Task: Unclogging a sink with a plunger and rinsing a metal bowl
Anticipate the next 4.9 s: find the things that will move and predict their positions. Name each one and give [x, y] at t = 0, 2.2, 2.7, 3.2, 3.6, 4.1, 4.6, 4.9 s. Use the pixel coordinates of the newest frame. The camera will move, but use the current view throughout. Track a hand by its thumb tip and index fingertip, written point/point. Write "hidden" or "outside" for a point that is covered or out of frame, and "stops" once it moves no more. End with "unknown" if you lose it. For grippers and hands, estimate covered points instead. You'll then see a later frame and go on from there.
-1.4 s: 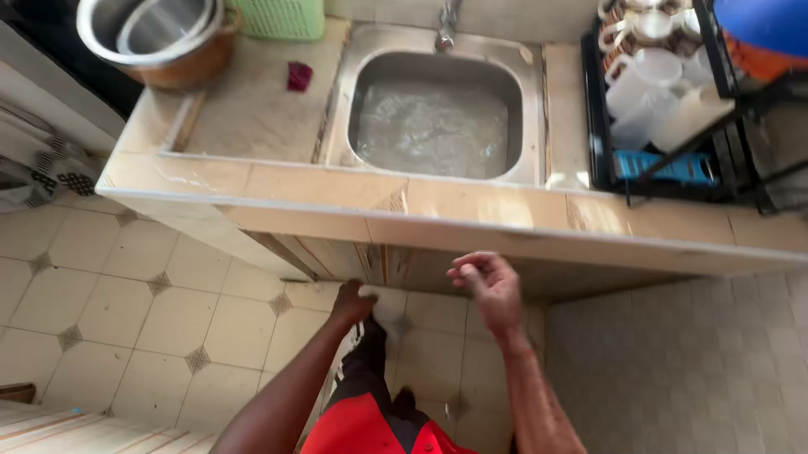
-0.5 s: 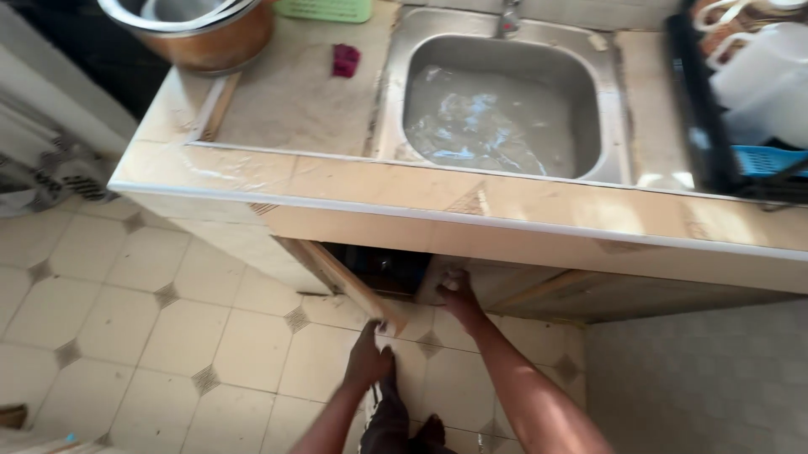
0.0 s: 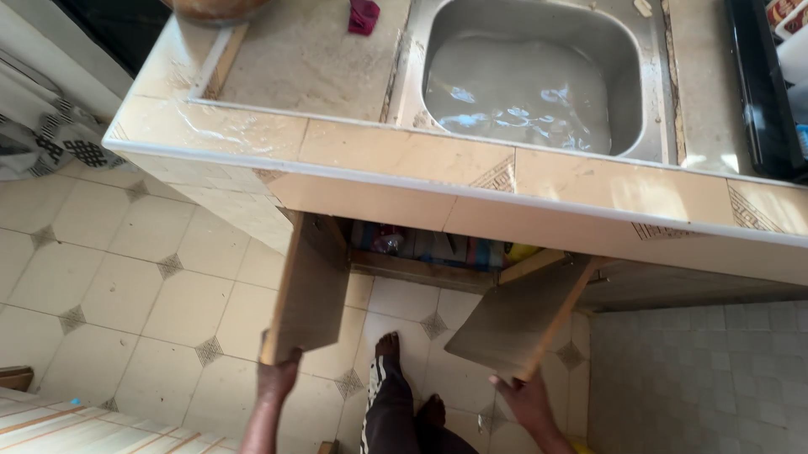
plunger with orange handle: hidden [443, 211] [474, 226] [419, 332] outside [97, 309] hidden outside
wooden cabinet door: [309, 288] [301, 179] stops
wooden cabinet door: [524, 318] [556, 307] [556, 307] [556, 307] [556, 307] [540, 324] outside hidden
right hand: [492, 376]/[504, 359] [429, 219]/[441, 217] [470, 241]/[474, 242] [448, 353]/[449, 345] [558, 448]/[553, 383] [568, 350]/[569, 371] unknown

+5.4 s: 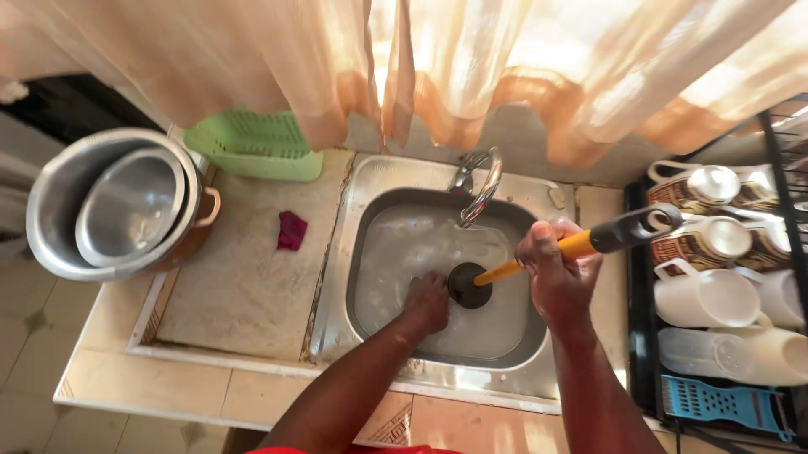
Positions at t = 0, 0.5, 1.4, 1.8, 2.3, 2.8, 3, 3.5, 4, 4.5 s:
plunger with orange handle: [543, 256] [533, 245] [470, 256] [488, 274] [473, 283] [496, 280] [534, 298] [609, 296] [616, 293] [613, 289]
left hand: [448, 311]/[443, 292] [439, 290]/[431, 259] [446, 278]/[443, 272] [450, 284]/[449, 275] [451, 283]/[448, 279] [451, 289]/[445, 258] [470, 289]/[448, 239] [484, 325]/[459, 278] [475, 304]/[451, 295] [460, 293]/[443, 289]
right hand: [540, 224]/[534, 257] [536, 215]/[531, 244] [453, 233]/[464, 262] [471, 244]/[483, 281] [455, 251]/[470, 286] [489, 247]/[498, 289] [521, 272]/[539, 315] [632, 280]/[637, 308] [653, 280]/[652, 304] [652, 270]/[661, 302]

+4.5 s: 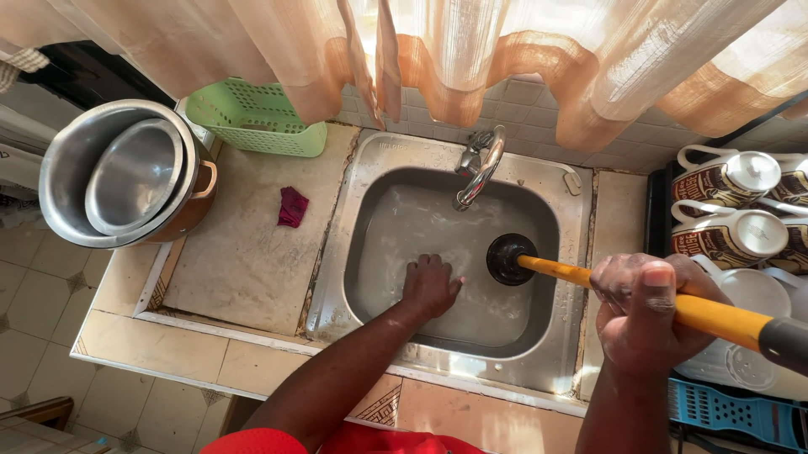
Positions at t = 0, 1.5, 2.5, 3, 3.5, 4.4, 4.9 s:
plunger with orange handle: [606, 284] [487, 250] [489, 238] [487, 257] [495, 266] [526, 267] [521, 264]
left hand: [462, 278]/[446, 272] [454, 275]/[454, 251] [448, 266]/[450, 255] [444, 264]/[447, 255] [459, 260]/[455, 248] [468, 271]/[462, 249] [466, 269]/[460, 249]
right hand: [650, 265]/[659, 301] [465, 221]/[475, 256] [467, 207]/[464, 244] [461, 216]/[469, 261] [464, 224]/[481, 271] [507, 236]/[504, 274] [498, 233]/[495, 271]

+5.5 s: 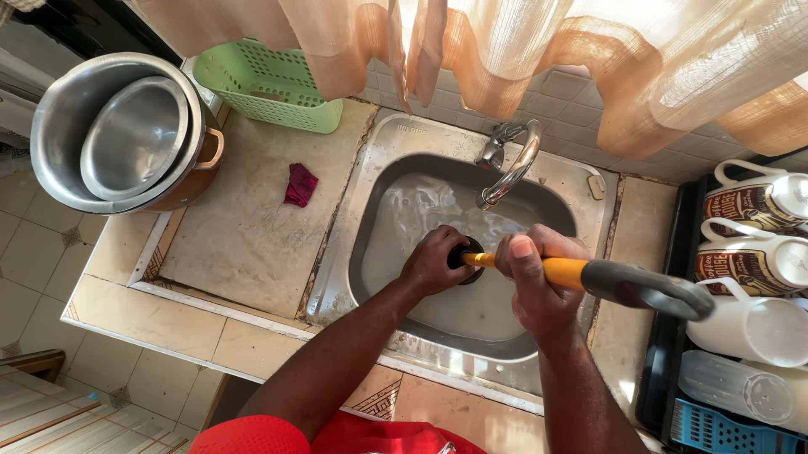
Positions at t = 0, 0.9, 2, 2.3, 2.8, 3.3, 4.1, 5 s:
plunger with orange handle: [537, 267] [494, 246] [497, 229] [485, 250] [555, 343] [579, 359] [615, 374] [640, 399]
left hand: [473, 266]/[467, 245] [456, 262]/[456, 247] [454, 261]/[455, 250] [428, 280]/[424, 256] [376, 312]/[381, 295] [384, 319]/[389, 299] [398, 329]/[396, 309] [418, 331]/[415, 310]
right hand: [523, 240]/[515, 279] [487, 214]/[490, 254] [494, 196]/[486, 235] [481, 200]/[474, 242] [568, 284]/[552, 337] [596, 297]/[575, 347] [658, 326]/[656, 362] [679, 361]/[654, 386]

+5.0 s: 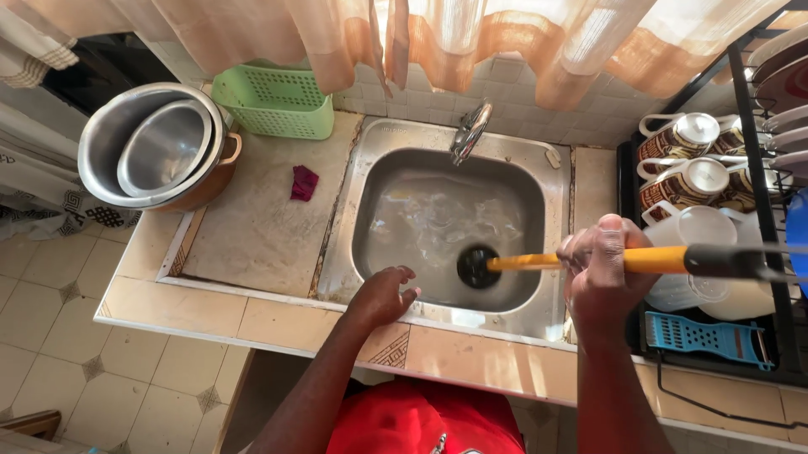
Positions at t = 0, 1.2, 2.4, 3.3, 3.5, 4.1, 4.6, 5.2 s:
plunger with orange handle: [587, 261] [566, 298] outside [332, 389] [338, 342] [328, 373] stops
left hand: [417, 291]/[413, 277] [403, 293]/[401, 279] outside/[282, 451] outside outside outside outside outside
right hand: [606, 222]/[595, 249] [594, 264]/[599, 290] outside [340, 400]/[341, 385] [344, 351]/[347, 352] [360, 432]/[358, 421] [341, 436]/[341, 439] outside

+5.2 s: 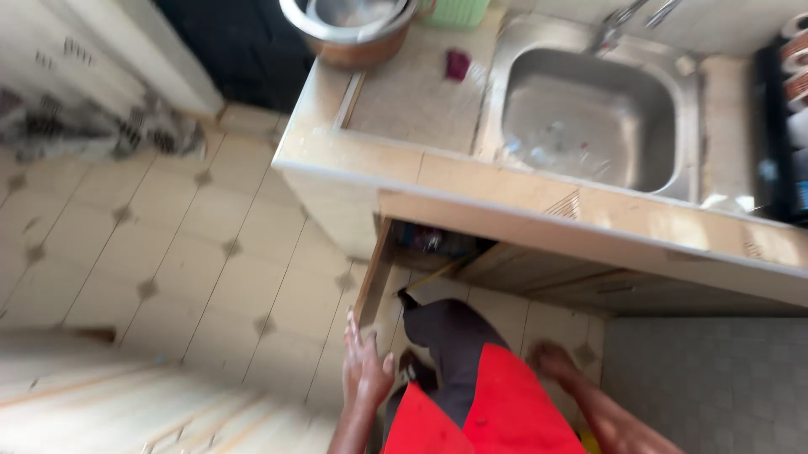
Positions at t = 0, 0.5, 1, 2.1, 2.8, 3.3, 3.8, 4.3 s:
left hand: [390, 355]/[374, 334] [390, 366]/[377, 353] [405, 358]/[390, 355] [465, 247]/[474, 256] [524, 140]/[523, 159] [484, 97]/[490, 117] [490, 127]/[495, 142] [475, 138]/[482, 142]
right hand: [537, 355]/[530, 360] [529, 367]/[527, 364] [534, 365]/[528, 361] [690, 179]/[662, 201] [553, 174]/[552, 164] [556, 156]/[558, 151] [554, 161]/[558, 165] [551, 149]/[554, 146]

